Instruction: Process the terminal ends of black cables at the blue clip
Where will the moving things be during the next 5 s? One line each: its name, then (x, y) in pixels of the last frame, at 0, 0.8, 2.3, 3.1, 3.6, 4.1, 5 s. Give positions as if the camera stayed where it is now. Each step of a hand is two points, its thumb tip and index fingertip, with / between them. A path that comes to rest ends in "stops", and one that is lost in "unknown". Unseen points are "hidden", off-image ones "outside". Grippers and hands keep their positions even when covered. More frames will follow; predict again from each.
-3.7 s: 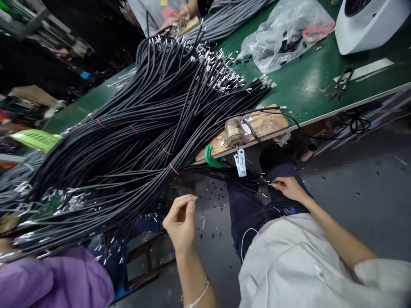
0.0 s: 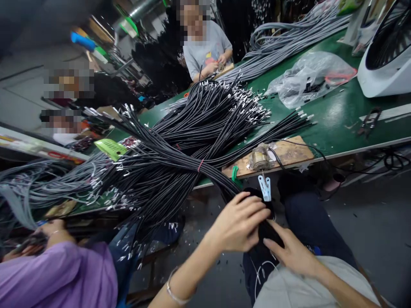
black cable bundle with red band: (200, 166) (194, 180) (196, 181) (196, 181) (199, 181) stops
left hand: (259, 223)/(269, 211) (261, 230)/(263, 223) (267, 217)/(268, 218) (260, 218)/(264, 234) (273, 217)/(274, 217) (267, 212)/(264, 212) (273, 215)/(273, 215)
right hand: (264, 238)/(260, 219) (270, 222)/(267, 225) (271, 206)/(269, 215) (262, 213)/(272, 205) (275, 213)/(273, 203) (271, 179)/(254, 188) (284, 194)/(282, 203)

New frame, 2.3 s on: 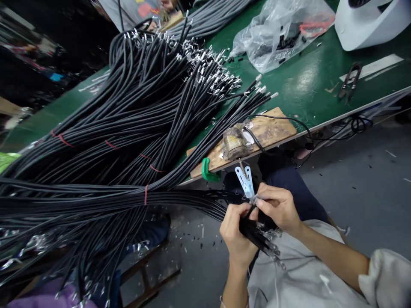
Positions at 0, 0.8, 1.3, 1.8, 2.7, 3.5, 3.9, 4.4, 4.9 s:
left hand: (253, 210)/(254, 211) (245, 215)/(252, 231) (259, 210)/(260, 211) (252, 212)/(249, 211) (259, 213)/(259, 212) (256, 228)/(255, 222) (258, 221)/(263, 222) (255, 211)/(253, 209) (251, 211)/(256, 218)
right hand: (256, 199)/(255, 208) (247, 210)/(256, 197) (261, 208)/(257, 194) (251, 170)/(232, 185) (269, 182)/(268, 191) (255, 221)/(257, 220) (254, 199)/(264, 215) (256, 202)/(254, 207) (257, 199)/(251, 200)

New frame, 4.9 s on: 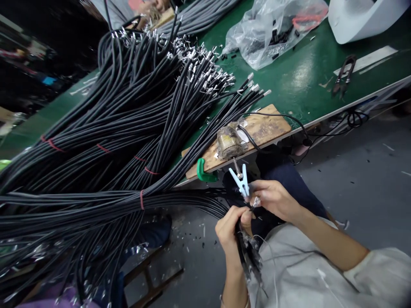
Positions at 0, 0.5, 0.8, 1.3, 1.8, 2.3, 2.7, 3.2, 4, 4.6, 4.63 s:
left hand: (246, 209)/(253, 217) (251, 209)/(255, 212) (255, 209)/(251, 213) (248, 199)/(248, 201) (258, 212)/(259, 209) (257, 220)/(261, 221) (254, 213)/(255, 214) (246, 210)/(253, 228) (254, 210)/(252, 215) (249, 202)/(248, 204) (249, 202)/(248, 205)
right hand: (252, 198)/(246, 199) (253, 213)/(255, 212) (246, 184)/(252, 188) (241, 162)/(231, 182) (268, 225)/(265, 216) (255, 222)/(255, 215) (261, 206)/(258, 217) (253, 216)/(248, 206) (242, 181)/(254, 184) (246, 162)/(240, 185) (249, 162)/(242, 183)

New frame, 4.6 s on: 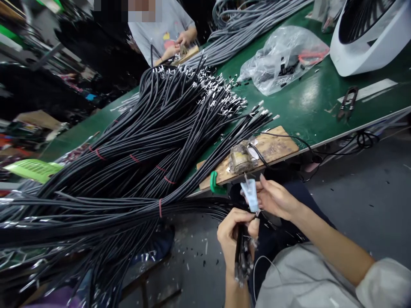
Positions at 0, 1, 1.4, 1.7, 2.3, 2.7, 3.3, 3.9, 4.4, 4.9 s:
left hand: (258, 218)/(256, 221) (261, 232)/(264, 233) (257, 229)/(259, 232) (258, 228)/(261, 233) (257, 228)/(259, 234) (262, 226)/(263, 229) (261, 226)/(263, 233) (259, 228)/(262, 235) (255, 222)/(260, 232) (267, 231)/(260, 236)
right hand: (258, 178)/(251, 198) (268, 225)/(266, 233) (264, 223)/(258, 208) (266, 218)/(265, 204) (261, 222)/(262, 225) (273, 208)/(283, 219) (269, 217)/(266, 202) (263, 224)/(260, 204) (262, 218)/(260, 223) (257, 202)/(264, 210)

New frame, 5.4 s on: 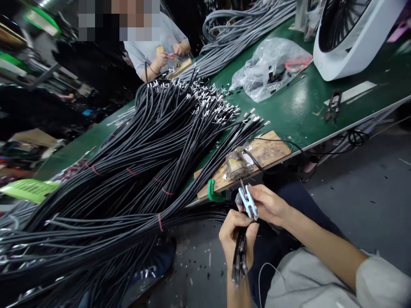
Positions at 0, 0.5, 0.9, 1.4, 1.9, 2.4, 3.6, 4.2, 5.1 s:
left hand: (257, 219)/(253, 227) (257, 260)/(261, 246) (264, 253)/(259, 251) (260, 241)/(258, 242) (254, 235)/(261, 261) (264, 247)/(265, 249) (264, 232)/(267, 233) (258, 236)/(260, 241) (265, 229)/(266, 233)
right hand: (249, 186)/(241, 206) (277, 197)/(271, 201) (258, 254)/(257, 249) (260, 229)/(260, 241) (259, 243)/(255, 237) (268, 239)/(265, 239) (273, 230)/(271, 224) (264, 229)/(259, 234) (272, 221)/(272, 218)

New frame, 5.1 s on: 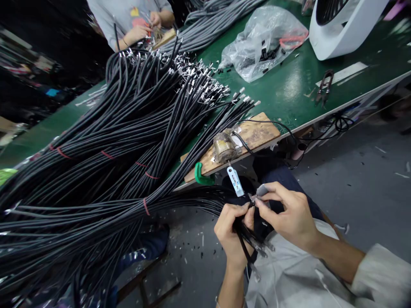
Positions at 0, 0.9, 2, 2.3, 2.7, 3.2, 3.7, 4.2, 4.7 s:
left hand: (251, 208)/(252, 211) (244, 209)/(247, 215) (249, 206)/(251, 207) (248, 208)/(250, 206) (243, 207)/(246, 208) (251, 214)/(255, 217) (243, 211)/(239, 215) (246, 206)/(244, 214) (252, 218)/(252, 211)
right hand: (258, 200)/(257, 197) (252, 203)/(254, 200) (256, 191)/(253, 183) (247, 198)/(247, 202) (247, 201)/(249, 208) (249, 209)/(256, 215) (228, 172)/(231, 187) (252, 166)/(244, 181) (255, 207)/(254, 213)

